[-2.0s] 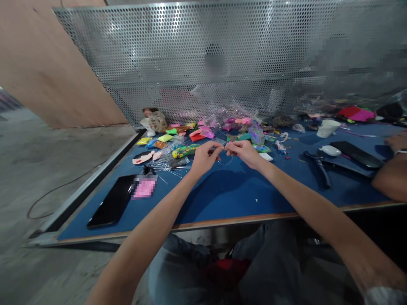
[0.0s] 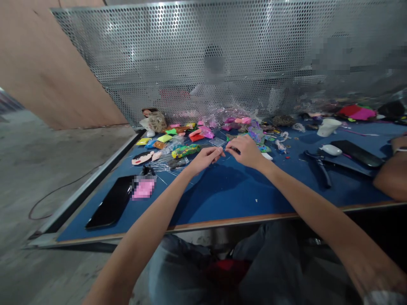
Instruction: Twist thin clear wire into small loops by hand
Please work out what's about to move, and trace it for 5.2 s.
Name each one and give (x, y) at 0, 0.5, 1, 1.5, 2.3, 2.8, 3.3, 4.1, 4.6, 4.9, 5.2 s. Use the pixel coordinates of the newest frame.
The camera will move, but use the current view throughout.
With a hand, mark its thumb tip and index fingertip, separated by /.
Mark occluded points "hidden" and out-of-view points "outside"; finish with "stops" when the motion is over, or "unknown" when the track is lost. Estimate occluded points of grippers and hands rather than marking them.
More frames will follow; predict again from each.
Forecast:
thin clear wire loop: (224, 156) (223, 159) (220, 163) (222, 157) (226, 159) (224, 157) (224, 159) (227, 155) (222, 159) stops
left hand: (223, 148)/(224, 157) (224, 153)/(221, 161) (219, 151)/(217, 158) (219, 148)/(218, 154) (223, 153)/(223, 152) (220, 153)/(223, 149) (220, 153)/(223, 149) (220, 147)/(226, 149) (218, 153)/(222, 154) (222, 156)/(223, 156) (223, 156)/(222, 159)
right hand: (227, 150)/(227, 151) (226, 156)/(227, 155) (224, 159)/(224, 160) (223, 151)/(222, 156) (226, 152)/(225, 154) (227, 152)/(226, 155) (227, 151)/(226, 156) (229, 146)/(227, 147) (226, 157)/(224, 157) (226, 157)/(224, 160) (226, 158)/(224, 161)

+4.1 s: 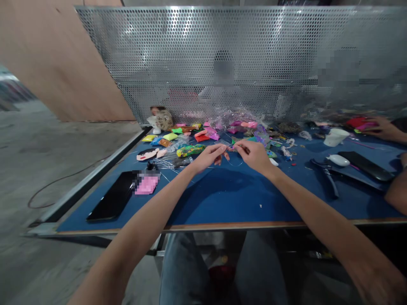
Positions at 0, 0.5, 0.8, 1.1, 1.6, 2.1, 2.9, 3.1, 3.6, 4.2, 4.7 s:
thin clear wire loop: (233, 157) (228, 161) (229, 162) (229, 162) (229, 160) (230, 160) (228, 160) (229, 161) (229, 160) (228, 160) (227, 165)
left hand: (227, 149)/(232, 151) (224, 154)/(227, 155) (228, 157)/(228, 158) (229, 158)/(227, 160) (230, 156)/(228, 159) (231, 156)/(229, 158) (228, 157)/(226, 158) (227, 156)/(224, 156) (231, 156)/(227, 159) (228, 161)/(227, 163) (227, 166)/(226, 166)
right hand: (236, 148)/(233, 149) (232, 159)/(229, 159) (232, 159)/(229, 162) (231, 160)/(229, 163) (232, 155)/(230, 157) (231, 153)/(232, 155) (230, 153)/(231, 157) (229, 153)/(231, 157) (230, 152)/(233, 157) (232, 158)/(229, 159) (230, 164)/(227, 165)

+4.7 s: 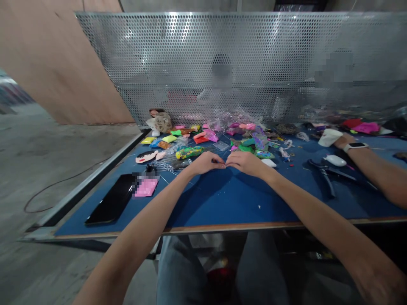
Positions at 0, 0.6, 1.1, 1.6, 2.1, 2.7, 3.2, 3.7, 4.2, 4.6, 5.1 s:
thin clear wire loop: (226, 166) (227, 160) (229, 158) (231, 156) (231, 163) (231, 165) (231, 160) (229, 158) (232, 167) (229, 170) (227, 176)
left hand: (226, 168)/(225, 167) (228, 159)/(226, 158) (228, 157)/(227, 158) (231, 155)/(230, 155) (232, 161)/(229, 166) (234, 165)/(228, 168) (230, 157)/(226, 159) (231, 154)/(229, 160) (232, 165)/(231, 170) (229, 172)/(229, 175) (229, 180)/(228, 181)
right hand: (228, 166)/(226, 167) (230, 159)/(229, 158) (232, 158)/(230, 159) (233, 153)/(232, 154) (231, 155)/(231, 159) (231, 161)/(231, 161) (231, 154)/(233, 156) (232, 153)/(232, 155) (232, 162)/(232, 161) (230, 170)/(230, 167) (227, 177)/(228, 174)

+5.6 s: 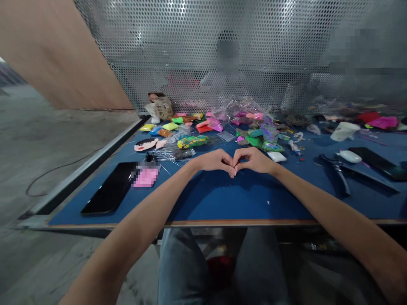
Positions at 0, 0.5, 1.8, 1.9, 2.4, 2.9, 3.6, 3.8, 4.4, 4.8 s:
thin clear wire loop: (234, 169) (244, 159) (232, 152) (234, 152) (234, 153) (232, 155) (234, 154) (234, 156) (239, 159) (239, 159)
long thin clear wire strand: hidden hidden hidden hidden hidden hidden hidden hidden (245, 139) (237, 137)
left hand: (237, 175)/(235, 174) (228, 148)/(229, 149) (234, 147)/(235, 149) (233, 148)/(234, 150) (232, 148)/(233, 150) (232, 147)/(233, 150) (232, 147)/(235, 150) (233, 149)/(233, 153) (220, 150)/(217, 150) (227, 142)/(227, 140)
right hand: (235, 170)/(234, 167) (240, 152)/(234, 151) (239, 148)/(238, 150) (239, 148)/(238, 150) (238, 149)/(235, 149) (237, 150)/(235, 152) (237, 148)/(236, 150) (237, 148)/(236, 151) (243, 140)/(247, 147) (241, 142)/(239, 140)

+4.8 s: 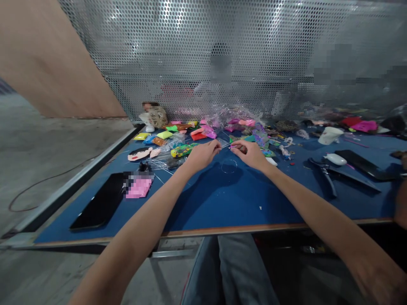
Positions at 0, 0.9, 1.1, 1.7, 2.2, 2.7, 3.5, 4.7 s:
thin clear wire loop: (229, 166) (229, 166) (229, 166) (229, 166) (229, 166) (229, 166) (227, 173) (221, 153)
long thin clear wire strand: (229, 145) (240, 140) (243, 139) (268, 119) (259, 126) (261, 125) (248, 128) (251, 128)
left hand: (220, 150)/(220, 148) (230, 176)/(232, 160) (231, 174)/(231, 162) (228, 171)/(227, 163) (227, 170)/(227, 163) (228, 166)/(227, 162) (230, 164)/(229, 165) (222, 150)/(221, 155)

